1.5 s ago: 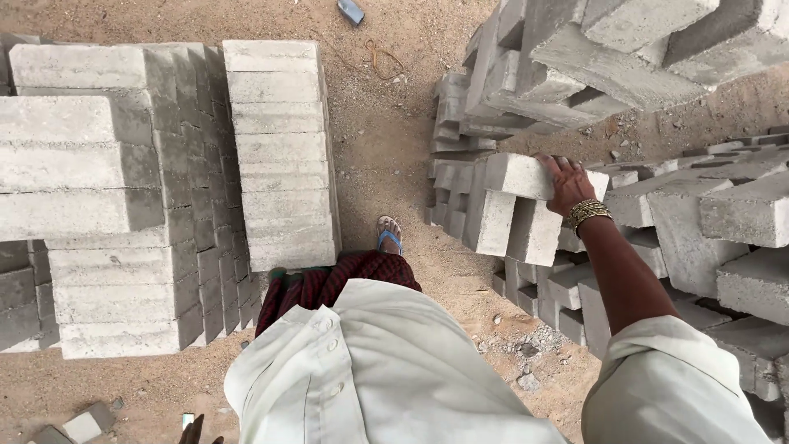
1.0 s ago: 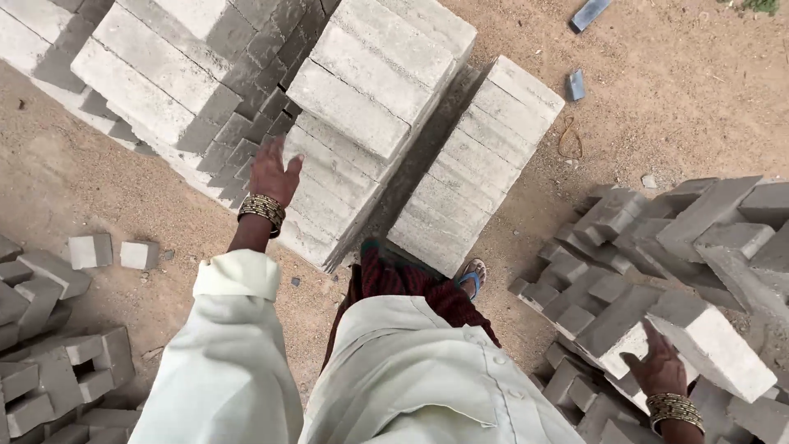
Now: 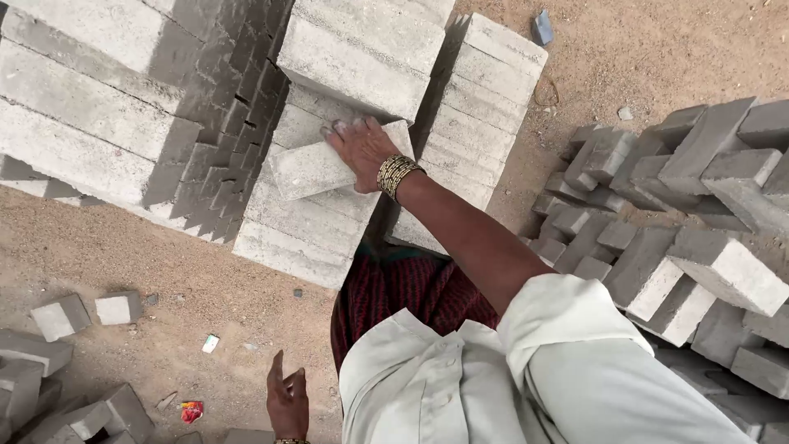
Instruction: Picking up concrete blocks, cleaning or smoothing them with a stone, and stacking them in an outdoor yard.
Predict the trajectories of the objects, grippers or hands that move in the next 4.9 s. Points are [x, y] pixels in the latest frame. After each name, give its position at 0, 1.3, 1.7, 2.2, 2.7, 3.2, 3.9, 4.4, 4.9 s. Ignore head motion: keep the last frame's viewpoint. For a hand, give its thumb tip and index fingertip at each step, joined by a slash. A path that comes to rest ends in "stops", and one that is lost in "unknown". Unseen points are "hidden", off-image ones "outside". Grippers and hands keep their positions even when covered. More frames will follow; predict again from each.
gray concrete block: [339, 163] [703, 322] [701, 308] stops
pair of concrete blocks: [364, 52] [364, 52] [364, 52] [355, 34] [372, 77] [359, 75] [358, 77] [328, 159] [325, 165]
left hand: [302, 368]/[280, 350] [366, 278]/[361, 258] [385, 321]/[373, 303] unknown
right hand: [355, 189]/[325, 119] [690, 340]/[710, 303] [622, 278]/[627, 245] [438, 27]/[443, 0] [424, 62]/[435, 74] [415, 47]/[419, 71] [416, 49]/[416, 77] [382, 99]/[392, 112] [428, 91]/[417, 97]

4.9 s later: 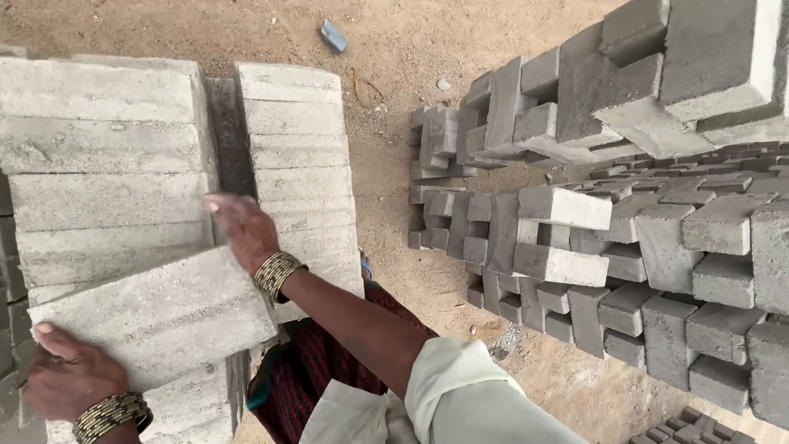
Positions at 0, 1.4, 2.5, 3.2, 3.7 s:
pair of concrete blocks: [154, 323] [436, 358] [566, 250] [582, 228] [603, 218]
left hand: [47, 329]/[74, 349] [451, 305]/[416, 307] [661, 199]/[627, 188] [643, 332]/[665, 308] outside/[278, 437]
right hand: [227, 205]/[224, 204] [561, 351]/[525, 343] [663, 318]/[624, 309] [622, 296]/[606, 289] [562, 319]/[550, 310]

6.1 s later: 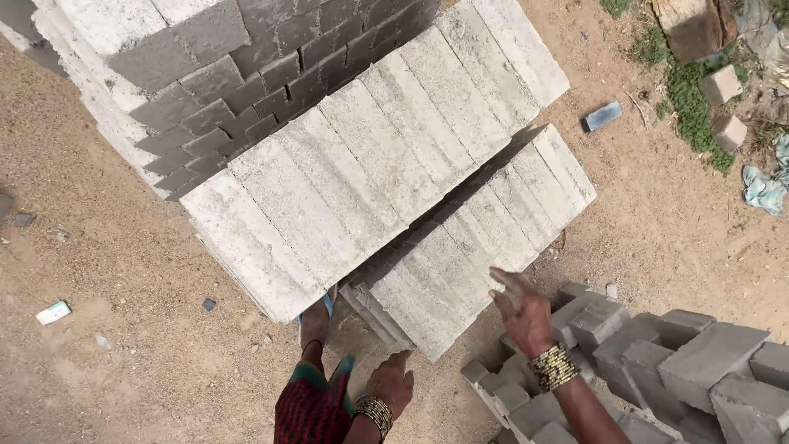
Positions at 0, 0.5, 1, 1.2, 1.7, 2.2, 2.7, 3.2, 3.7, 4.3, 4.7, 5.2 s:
blue-gray stone: hidden hidden [521, 13] [550, 121] [596, 311] [458, 303] [498, 399] [463, 350] [589, 343] [455, 292] [470, 282] [488, 271]

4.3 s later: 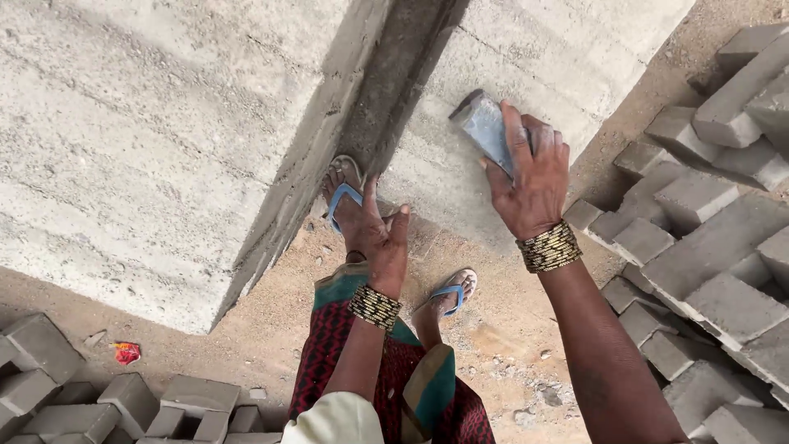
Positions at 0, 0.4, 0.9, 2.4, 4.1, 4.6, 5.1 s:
blue-gray stone: [489, 130] [516, 101] [551, 63] [568, 55] stops
gray concrete block: [444, 207] [444, 207] [444, 207] [461, 212] outside outside hidden
left hand: [406, 202]/[374, 173] [406, 193]/[371, 165] [411, 197]/[377, 167] [376, 218]/[368, 195] unknown
right hand: [486, 162]/[507, 102] [630, 103]/[720, 45] [518, 103]/[595, 28] [379, 225]/[370, 195] outside outside outside

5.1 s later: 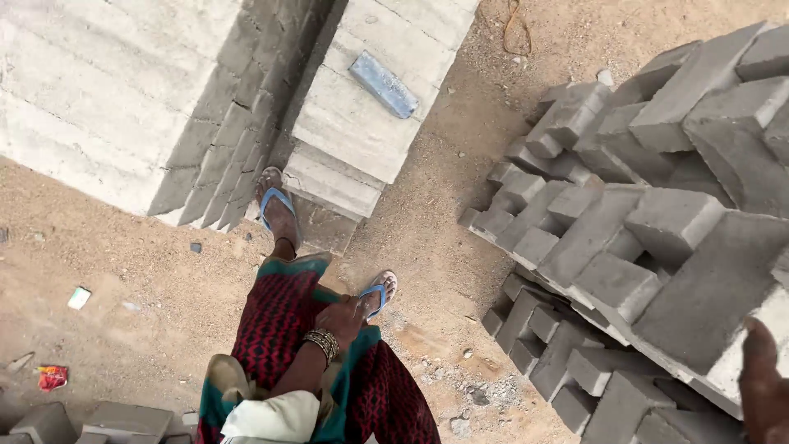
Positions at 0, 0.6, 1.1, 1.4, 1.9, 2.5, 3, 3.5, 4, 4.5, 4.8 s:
blue-gray stone: [383, 85] [383, 85] [383, 85] [383, 85] [391, 119] [352, 129] [377, 80] [348, 102] [399, 65] [458, 156] [460, 175]
left hand: [361, 316]/[356, 303] [391, 303]/[396, 288] [384, 287]/[387, 279] [385, 276]/[388, 263] [390, 276]/[391, 256] [394, 283]/[395, 266] [395, 281]/[396, 262] [393, 284]/[393, 267] [394, 279]/[395, 260] [390, 278]/[393, 258] [383, 291]/[387, 271]
right hand: [689, 360]/[731, 285] [310, 214]/[299, 195] [286, 184]/[281, 162] [301, 167]/[287, 126] [391, 118]/[407, 103] [356, 152]/[357, 117] [373, 89]/[391, 54] [351, 132]/[364, 94] [406, 88]/[416, 46] [464, 147]/[474, 139] [467, 169]/[467, 171]

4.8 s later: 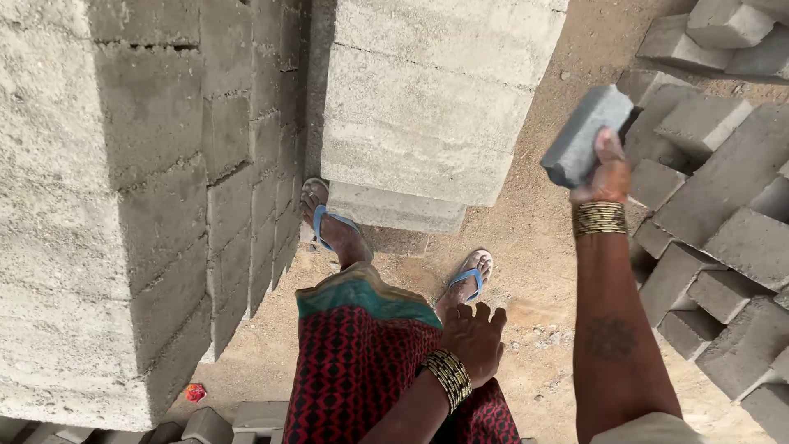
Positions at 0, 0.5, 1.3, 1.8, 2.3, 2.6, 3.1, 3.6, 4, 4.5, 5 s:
blue-gray stone: [587, 136] [630, 88] outside [469, 21] stops
gray concrete block: [414, 163] [414, 163] [414, 163] [408, 196] [408, 213] [452, 310] outside outside hidden hidden hidden
left hand: [499, 348]/[496, 313] [505, 342]/[501, 308] [502, 342]/[495, 312] [501, 321]/[495, 296] [493, 356]/[488, 321] [459, 427]/[453, 402] [409, 368]/[406, 334] [440, 443]/[430, 404] [470, 405]/[459, 376] [483, 346]/[480, 327] [473, 332]/[471, 314]
right hand: [604, 127]/[595, 122] [633, 83]/[679, 32] [419, 41]/outside [327, 258]/[295, 237] [409, 251]/[387, 184] [465, 369]/[491, 295] unknown

